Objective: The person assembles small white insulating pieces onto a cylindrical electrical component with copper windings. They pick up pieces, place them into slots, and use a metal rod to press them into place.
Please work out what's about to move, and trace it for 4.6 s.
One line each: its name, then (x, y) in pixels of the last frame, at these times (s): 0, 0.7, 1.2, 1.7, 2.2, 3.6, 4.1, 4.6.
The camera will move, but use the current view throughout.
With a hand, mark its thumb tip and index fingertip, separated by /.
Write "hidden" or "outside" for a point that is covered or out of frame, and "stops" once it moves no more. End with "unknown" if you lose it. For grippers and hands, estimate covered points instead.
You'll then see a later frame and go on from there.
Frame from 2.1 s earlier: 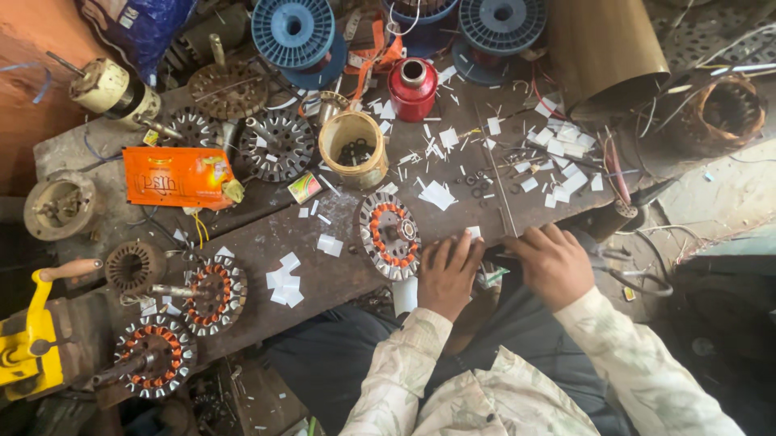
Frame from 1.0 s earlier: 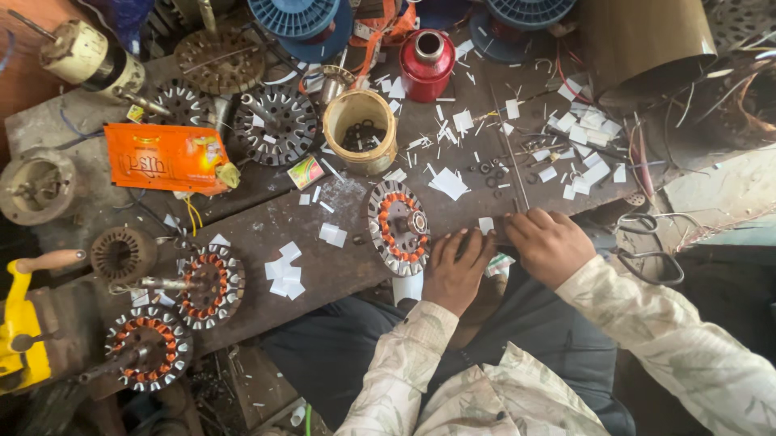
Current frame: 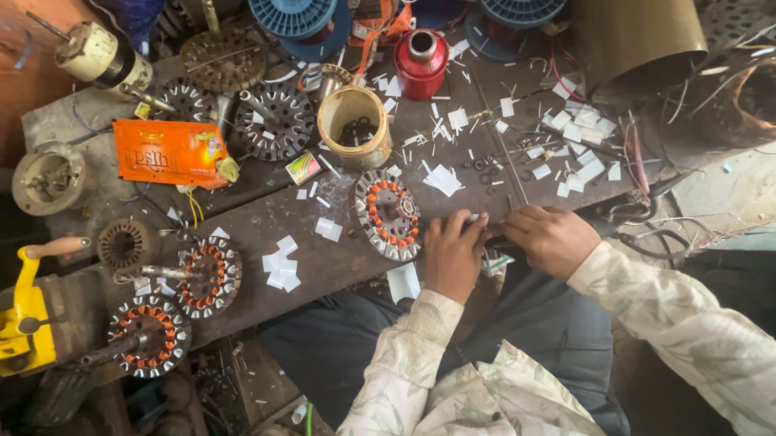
large steel scissors: (590, 222) (584, 237) (589, 289) (594, 340) (585, 297) (575, 257) (579, 248) (578, 231)
left hand: (487, 235)/(487, 217) (486, 238)/(490, 217) (483, 240)/(487, 215) (486, 221)/(483, 215) (481, 236)/(472, 210) (478, 268)/(482, 237) (482, 265)/(488, 235) (486, 264)/(489, 236)
right hand: (532, 250)/(508, 229) (521, 256)/(509, 244) (528, 269)/(508, 244) (560, 324)/(544, 299) (533, 270)/(519, 249) (516, 256)/(498, 234) (519, 262)/(503, 239) (516, 241)/(503, 225)

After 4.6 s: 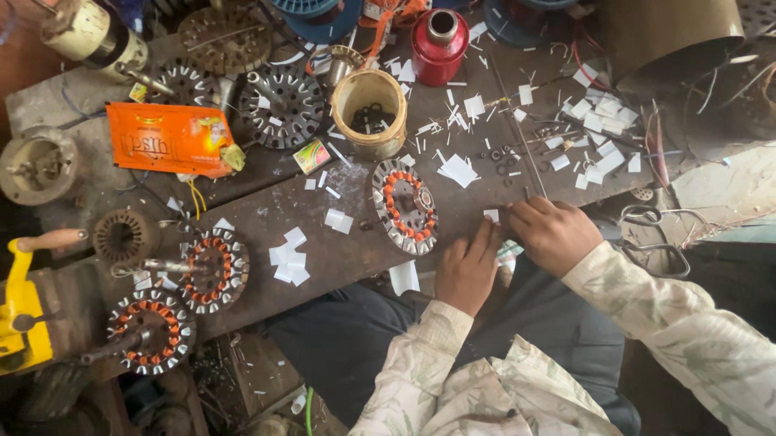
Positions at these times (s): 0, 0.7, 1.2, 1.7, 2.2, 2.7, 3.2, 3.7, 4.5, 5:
large steel scissors: (590, 225) (595, 229) (591, 236) (636, 263) (547, 159) (537, 158) stops
small white insulating paper piece: (491, 216) (484, 215) (481, 212) (475, 237) (471, 287) (491, 305) (508, 331) (500, 362) (437, 265) (402, 221)
left hand: (493, 258)/(497, 229) (486, 242)/(493, 210) (483, 240)/(492, 207) (486, 252)/(486, 235) (471, 295)/(463, 270) (484, 318)/(483, 316) (498, 342)/(494, 330) (492, 363)/(491, 347) (411, 284)/(404, 268) (409, 244)/(387, 222)
right hand: (526, 235)/(513, 218) (534, 246)/(514, 230) (526, 256)/(516, 243) (570, 258)/(556, 228) (515, 210)/(481, 186) (516, 270)/(510, 244) (520, 335)/(514, 311) (511, 379)/(508, 364) (447, 275)/(446, 256) (414, 226)/(408, 215)

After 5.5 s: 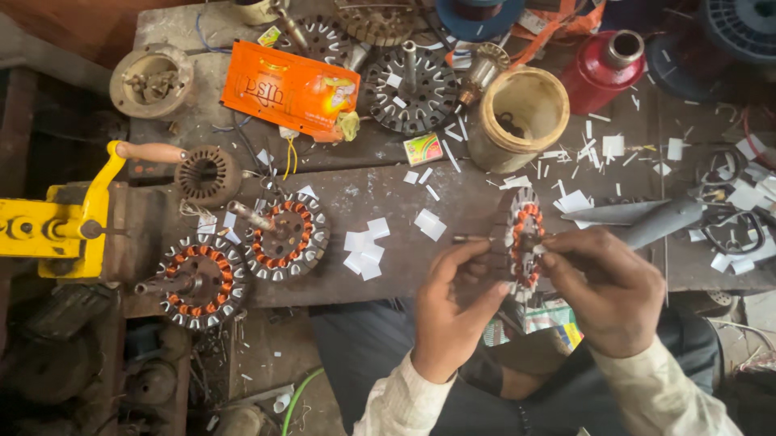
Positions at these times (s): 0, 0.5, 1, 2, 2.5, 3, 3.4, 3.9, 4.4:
copper-wound stator with shaft and bearing: (521, 245) (518, 256) (530, 239) (539, 230) (540, 233) (547, 236) (547, 237) (548, 241) (556, 241)
small white insulating paper piece: (538, 249) (534, 324) (568, 376) (567, 244) (568, 253) hidden hidden hidden hidden
left hand: (504, 288)/(483, 245) (478, 279)/(471, 247) (506, 247)/(525, 227) (565, 290)/(527, 236) (564, 287)/(530, 241) (579, 298)/(545, 230) (590, 308)/(540, 225) (606, 307)/(564, 235) (568, 266)/(565, 249)
right hand: (546, 258)/(552, 243) (539, 336)/(547, 326) (573, 388)/(575, 374) (568, 256)/(579, 244) (574, 260)/(585, 244) (580, 266)/(586, 254) (577, 277)/(584, 253) (584, 272)/(586, 255) (567, 297)/(596, 259)

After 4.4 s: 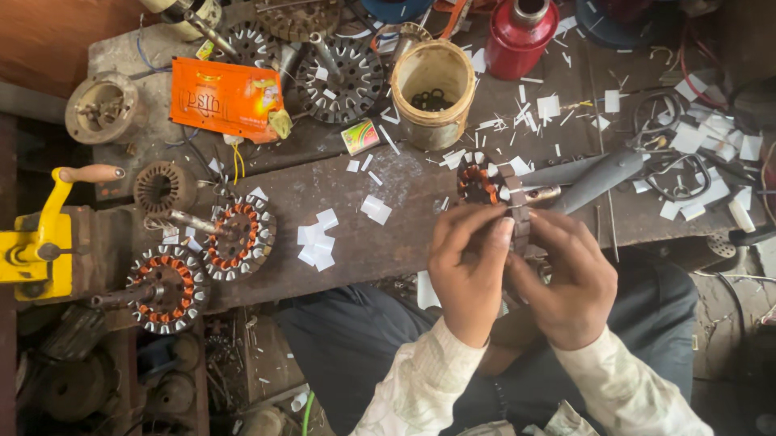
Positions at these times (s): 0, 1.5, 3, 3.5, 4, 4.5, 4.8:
copper-wound stator with shaft and bearing: (500, 203) (494, 207) (495, 209) (500, 209) (494, 216) stops
left hand: (502, 226)/(499, 209) (500, 242)/(494, 221) (501, 235)/(498, 215) (505, 261)/(521, 239) (490, 264)/(513, 246) (493, 256)/(512, 239) (490, 264)/(512, 245)
right hand: (510, 257)/(531, 215) (517, 266)/(536, 227) (521, 264)/(537, 221) (524, 268)/(543, 224) (523, 272)/(538, 229) (526, 272)/(542, 228) (527, 277)/(542, 234)

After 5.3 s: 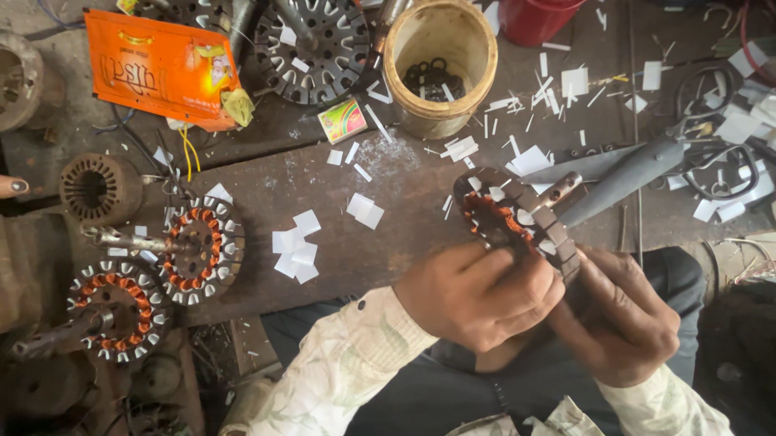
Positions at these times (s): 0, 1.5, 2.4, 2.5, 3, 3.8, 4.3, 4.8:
copper-wound stator with shaft and bearing: (517, 223) (515, 414) (529, 251) (528, 255) (522, 249) (525, 239) (528, 245) (544, 251)
left hand: (517, 300)/(552, 281) outside/(515, 385) (543, 265)/(522, 237) (542, 263)/(523, 234) (540, 262)/(518, 235) (532, 265)/(519, 228) (533, 268)/(518, 233) (547, 281)/(515, 246)
right hand: (554, 298)/(578, 252) (544, 398)/(552, 376) (555, 245)/(555, 225) (555, 247)/(556, 229) (551, 250)/(550, 235) (553, 244)/(555, 229) (557, 251)/(558, 238) (535, 297)/(565, 247)

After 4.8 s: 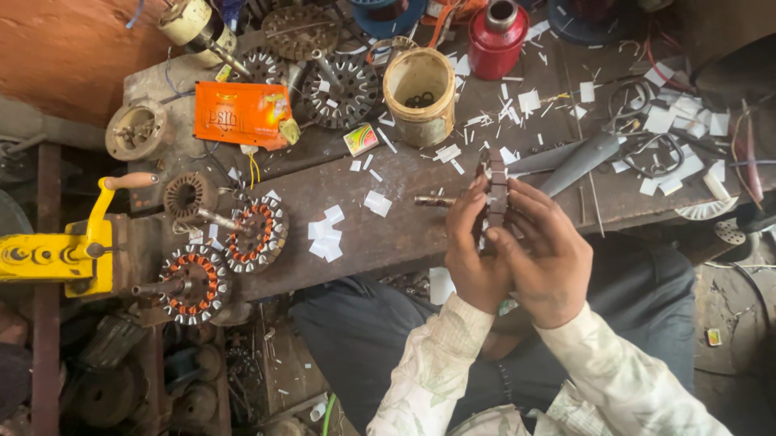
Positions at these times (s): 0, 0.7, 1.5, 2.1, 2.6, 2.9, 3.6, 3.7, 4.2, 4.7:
copper-wound stator with shaft and bearing: (496, 200) (486, 199) (494, 191) (479, 192) (487, 185) (492, 193) (500, 189) stops
bunch of reddish and cream wire sleeves: (747, 157) (747, 157) (747, 157) (747, 157) (747, 157) (744, 137) outside outside (745, 206) (745, 206)
thin metal rod: hidden hidden hidden hidden hidden hidden hidden hidden (608, 289) (518, 204)
left hand: (502, 223)/(474, 197) (508, 224)/(468, 197) (499, 211)/(482, 184) (490, 204)/(466, 168) (501, 188)/(471, 167) (503, 199)/(479, 177) (512, 196)/(491, 172) (512, 196)/(491, 171) (512, 199)/(492, 176) (509, 205)/(485, 177)
right hand: (495, 235)/(510, 195) (477, 234)/(502, 194) (483, 229)/(508, 190) (543, 320)/(545, 300) (619, 274)/(621, 265) (756, 154)/(766, 155) outside outside (612, 313)/(616, 283) (521, 222)/(521, 199)

